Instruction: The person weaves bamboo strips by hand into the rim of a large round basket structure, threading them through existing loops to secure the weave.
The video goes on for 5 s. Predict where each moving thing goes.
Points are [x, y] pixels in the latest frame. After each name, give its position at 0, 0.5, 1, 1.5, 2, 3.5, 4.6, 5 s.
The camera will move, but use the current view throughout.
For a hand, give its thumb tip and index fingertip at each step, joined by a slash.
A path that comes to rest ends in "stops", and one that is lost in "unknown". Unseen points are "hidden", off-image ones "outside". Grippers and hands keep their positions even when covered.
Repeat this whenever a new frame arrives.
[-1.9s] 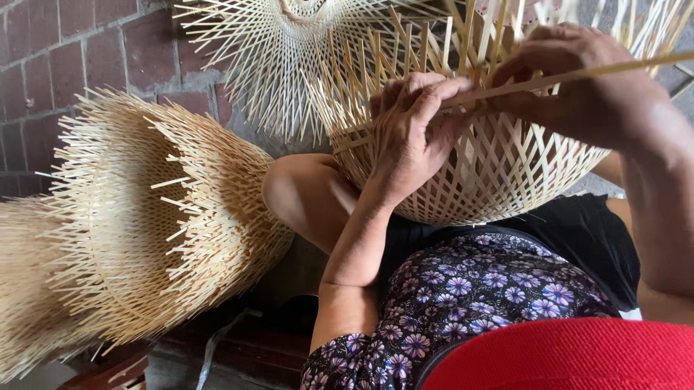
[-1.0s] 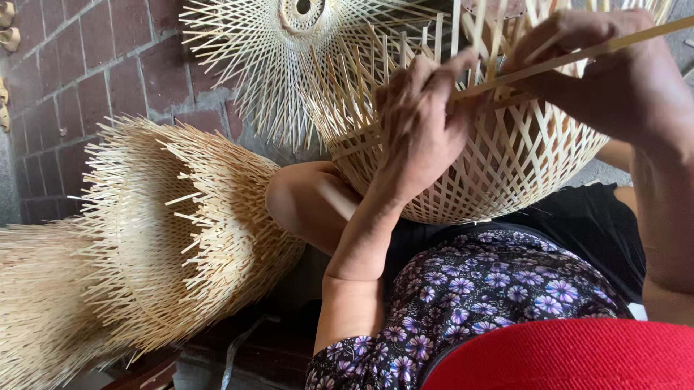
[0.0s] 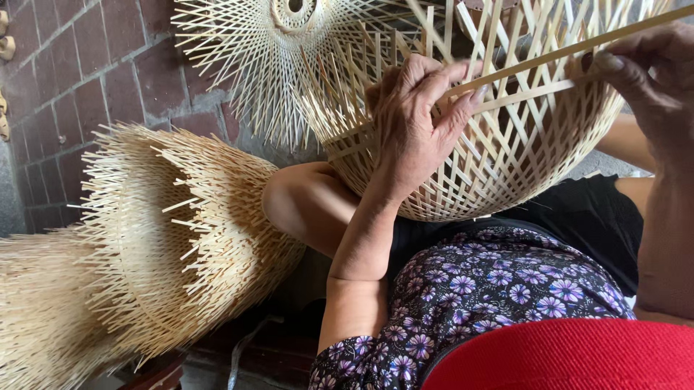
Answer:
long thin bamboo strip: [569, 50] [573, 66] [550, 57] [554, 66] [552, 84] [564, 137] [504, 66] [514, 72]
left hand: [483, 99]/[473, 70] [472, 106]/[466, 85] [487, 120]/[452, 64] [486, 119]/[447, 84] [491, 119]/[452, 88] [462, 129]/[445, 108] [435, 108]/[434, 90] [435, 92]/[423, 93]
right hand: [605, 70]/[605, 65] [504, 94]/[511, 54] [481, 85]/[486, 61] [498, 86]/[498, 61] [498, 76]/[502, 58] [449, 105]/[443, 82] [541, 47]/[559, 38] [551, 66]/[559, 60]

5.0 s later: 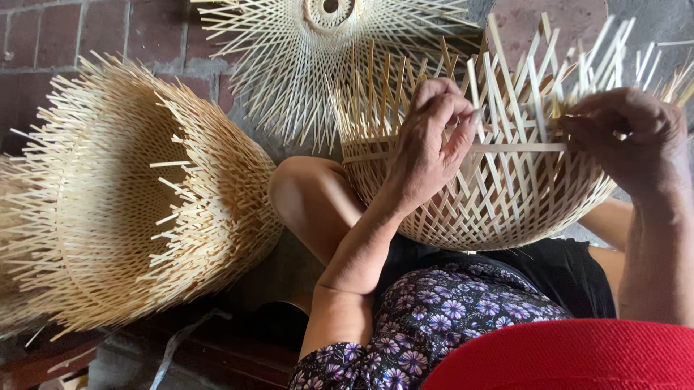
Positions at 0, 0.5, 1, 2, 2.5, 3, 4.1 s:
round open-weave bamboo basket: [488, 149] [491, 149] [494, 147] [482, 147] [484, 134] stops
left hand: [479, 116]/[467, 115] [492, 108]/[476, 97] [481, 193]/[476, 159] [518, 257]/[480, 164] [467, 174]/[458, 149] [460, 127]/[446, 117] [470, 92]/[465, 69]
right hand: [568, 125]/[577, 121] [573, 121]/[577, 118] [561, 130]/[560, 124] [568, 120]/[572, 122] [584, 118]/[592, 120] [589, 114]/[591, 113] [586, 119]/[591, 123]

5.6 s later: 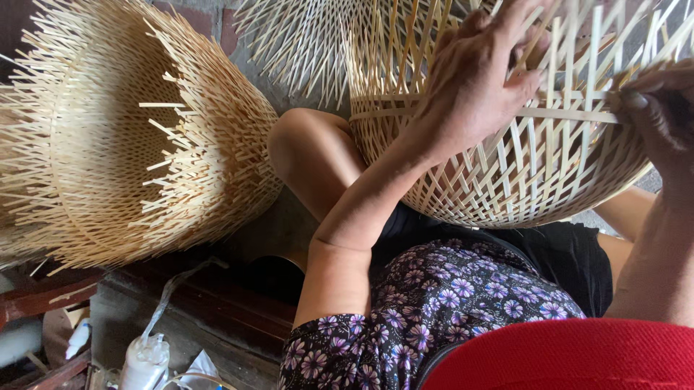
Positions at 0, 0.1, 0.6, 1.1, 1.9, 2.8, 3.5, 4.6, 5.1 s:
round open-weave bamboo basket: [510, 114] [510, 113] [514, 120] [524, 127] [522, 128] [553, 119] [551, 128] [578, 129] [567, 131]
long thin bamboo strip: [580, 95] [577, 96] [580, 98] [571, 105] [566, 104] [662, 95] [632, 107] [663, 99] [643, 99]
left hand: [538, 70]/[538, 13] [542, 68]/outside [552, 57]/[553, 6] [561, 59]/[543, 8] [551, 70]/[570, 18] [561, 124]/[583, 77] [558, 127]/[579, 97] [567, 120]/[608, 98] [591, 113]/[610, 65]
right hand: [628, 99]/[632, 101] [631, 100]/[634, 101] [615, 96]/[624, 101] [602, 100]/[612, 100] [589, 101]/[602, 96] outside [638, 124]/[648, 122] [668, 117]/[661, 117] [639, 133]/[632, 114]

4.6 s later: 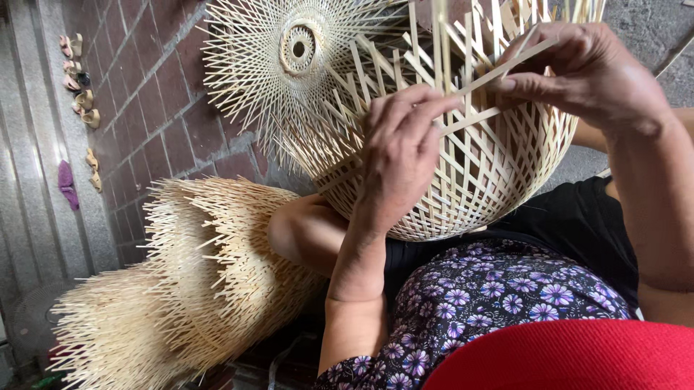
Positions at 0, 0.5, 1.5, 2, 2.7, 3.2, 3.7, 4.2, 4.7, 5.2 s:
round open-weave bamboo basket: [447, 128] [450, 128] [442, 125] [435, 131] [429, 137] stops
long thin bamboo strip: [501, 69] [496, 70] [498, 66] [497, 69] [510, 98] [512, 92] [514, 92] [511, 81] [509, 76] [474, 100]
left hand: [442, 121]/[451, 94] [466, 100]/[450, 61] [448, 112]/[434, 91] [424, 117]/[413, 106] [432, 124]/[418, 113] [422, 124]/[420, 112] [416, 122]/[417, 109] [403, 124]/[398, 107] [414, 129]/[407, 97] [414, 112]/[377, 80]
right hand: [514, 82]/[509, 84] [513, 99]/[495, 87] [496, 98]/[488, 95] [484, 114]/[482, 106] [478, 104]/[473, 105] [480, 117]/[483, 101] [464, 116]/[466, 110] [457, 140]/[452, 117] [458, 139]/[442, 117] [462, 136]/[486, 115]

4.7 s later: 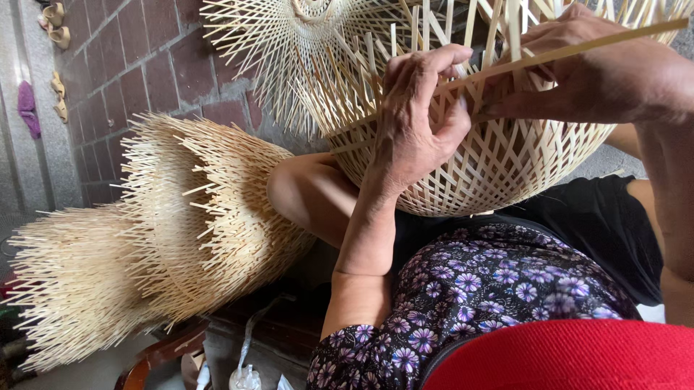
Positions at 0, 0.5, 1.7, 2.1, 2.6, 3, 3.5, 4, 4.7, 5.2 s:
round open-weave bamboo basket: [472, 108] [472, 109] [469, 106] [460, 110] [462, 105] [462, 105] [462, 98] [447, 107] [449, 113] [451, 113]
long thin bamboo strip: [569, 51] [514, 77] [524, 103] [487, 105] [550, 46] [541, 42] [541, 42] [545, 43] [549, 47] [549, 36]
left hand: [457, 96]/[464, 54] [467, 74]/[434, 27] [471, 90]/[464, 83] [456, 101]/[422, 80] [444, 101]/[436, 84] [428, 138]/[413, 128] [435, 145]/[418, 141] [437, 131]/[406, 97] [433, 123]/[409, 88] [446, 91]/[409, 55]
right hand: [500, 115]/[486, 87] [504, 112]/[534, 92] [530, 86]/[538, 92] [485, 118]/[484, 86] [567, 56]/[556, 52] [609, 105]/[609, 88] [622, 95]/[624, 68] [508, 118]/[517, 107] [508, 112]/[509, 118] [507, 92]/[507, 89]

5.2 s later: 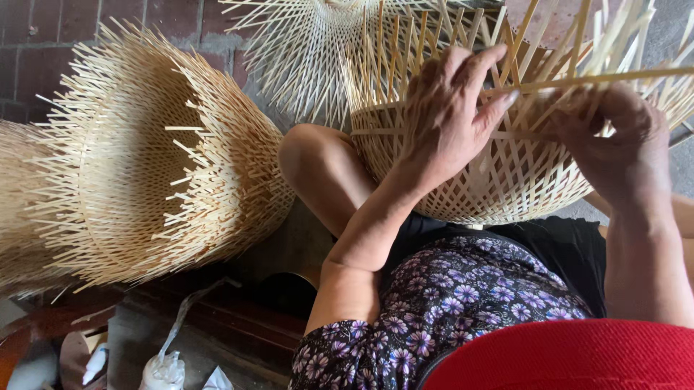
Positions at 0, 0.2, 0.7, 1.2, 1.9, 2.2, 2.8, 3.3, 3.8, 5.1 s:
long thin bamboo strip: [596, 79] [592, 74] [565, 75] [629, 45] [636, 45] [635, 48] [585, 70] [565, 56] [569, 77] [601, 61]
left hand: [508, 99]/[493, 53] [498, 93]/[490, 55] [475, 102]/[475, 68] [480, 98]/[472, 52] [478, 98]/[464, 53] [476, 101]/[472, 66] [504, 97]/[497, 86] [504, 74]/[488, 73] [493, 70]/[487, 71] [495, 130]/[495, 68]
right hand: [557, 116]/[559, 113] [641, 99]/[667, 86] [511, 92]/[527, 59] [507, 89]/[517, 53] [485, 95]/[487, 62] [508, 79]/[516, 78] [511, 87]/[507, 94] [520, 105]/[527, 100] [529, 82]/[545, 60] [527, 119]/[538, 106]

